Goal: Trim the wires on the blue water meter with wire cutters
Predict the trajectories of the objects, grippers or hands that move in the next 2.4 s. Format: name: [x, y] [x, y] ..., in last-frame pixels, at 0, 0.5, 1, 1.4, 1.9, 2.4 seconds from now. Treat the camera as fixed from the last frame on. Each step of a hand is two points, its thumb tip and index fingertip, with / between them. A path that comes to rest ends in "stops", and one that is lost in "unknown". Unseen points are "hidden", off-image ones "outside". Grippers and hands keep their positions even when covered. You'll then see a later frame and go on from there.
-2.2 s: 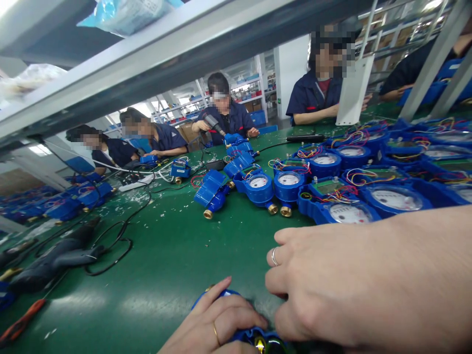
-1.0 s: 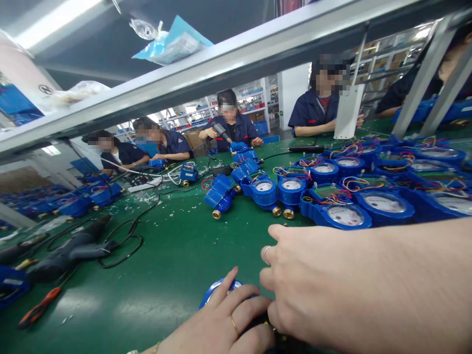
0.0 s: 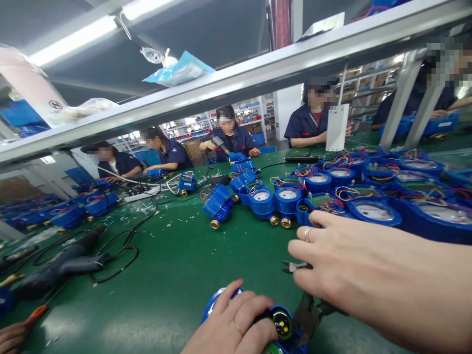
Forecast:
blue water meter with LCD display: [254, 325] [251, 323] [245, 322] [256, 320] [239, 315] [255, 319]
large black-handled wire cutters: [311, 313] [309, 319] [306, 325] [304, 330] [277, 285] [299, 325]
left hand: [265, 346]/[274, 326] [268, 340]/[275, 319] [275, 348]/[276, 320] [270, 347]/[277, 327] outside/[285, 312] [271, 339]/[276, 325]
right hand: [328, 286]/[316, 290] [287, 320]/[289, 312] [289, 303]/[293, 297] [313, 294]/[311, 295] [263, 339]/[263, 317] [299, 301]/[300, 299]

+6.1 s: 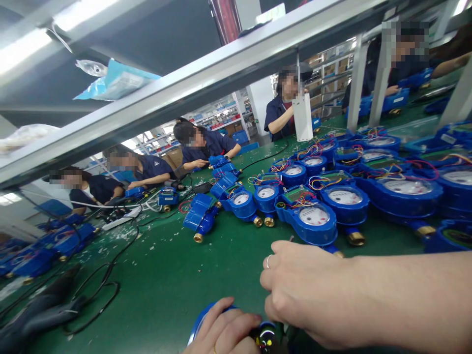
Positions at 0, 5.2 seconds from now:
blue water meter with LCD display: [236, 336] [274, 352]
large black-handled wire cutters: [296, 336] [267, 274]
left hand: outside/[261, 333] outside/[241, 297]
right hand: [303, 323]/[295, 317] [267, 303]/[266, 284]

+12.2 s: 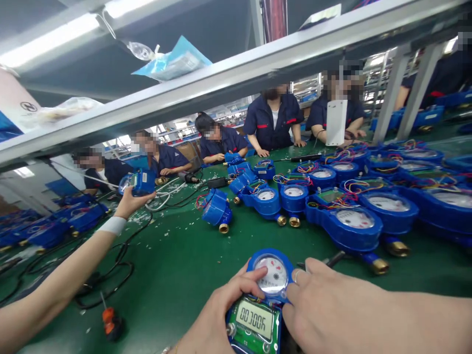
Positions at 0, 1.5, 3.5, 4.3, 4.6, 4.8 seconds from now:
blue water meter with LCD display: [262, 300] [259, 308] [274, 312] [270, 310] [267, 307] [264, 309]
large black-handled wire cutters: [302, 329] outside hidden [331, 350] [322, 344] [316, 341]
left hand: outside/[261, 299] [128, 244]/[159, 254] outside/[272, 320] [257, 335]/[266, 315] [252, 321]/[259, 314] [253, 324]/[260, 314]
right hand: [305, 328]/[295, 327] outside [326, 336]/[333, 339] [352, 346]/[335, 339] [318, 319]/[307, 302] [323, 301]/[301, 283]

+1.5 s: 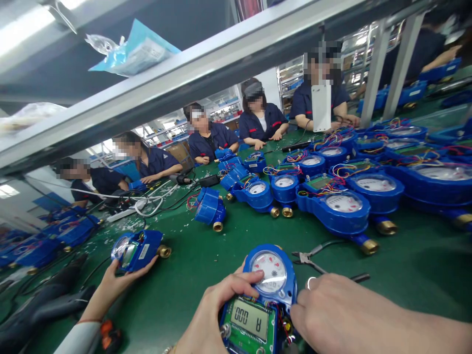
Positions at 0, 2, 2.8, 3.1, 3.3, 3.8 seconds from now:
blue water meter with LCD display: [260, 300] [266, 307] [263, 304] [262, 300] [259, 303] [269, 302]
large black-handled wire cutters: [302, 344] hidden [324, 337] [315, 333] [309, 330] [309, 321]
left hand: [118, 255]/[154, 261] outside/[264, 315] [252, 331]/[260, 309] [248, 317]/[255, 309] [249, 319]/[256, 308] [250, 342]/[266, 301]
right hand: [330, 351]/[316, 347] [319, 323]/[325, 326] [344, 330]/[328, 325] [310, 307]/[300, 291] [314, 289]/[292, 274] [333, 314]/[312, 291]

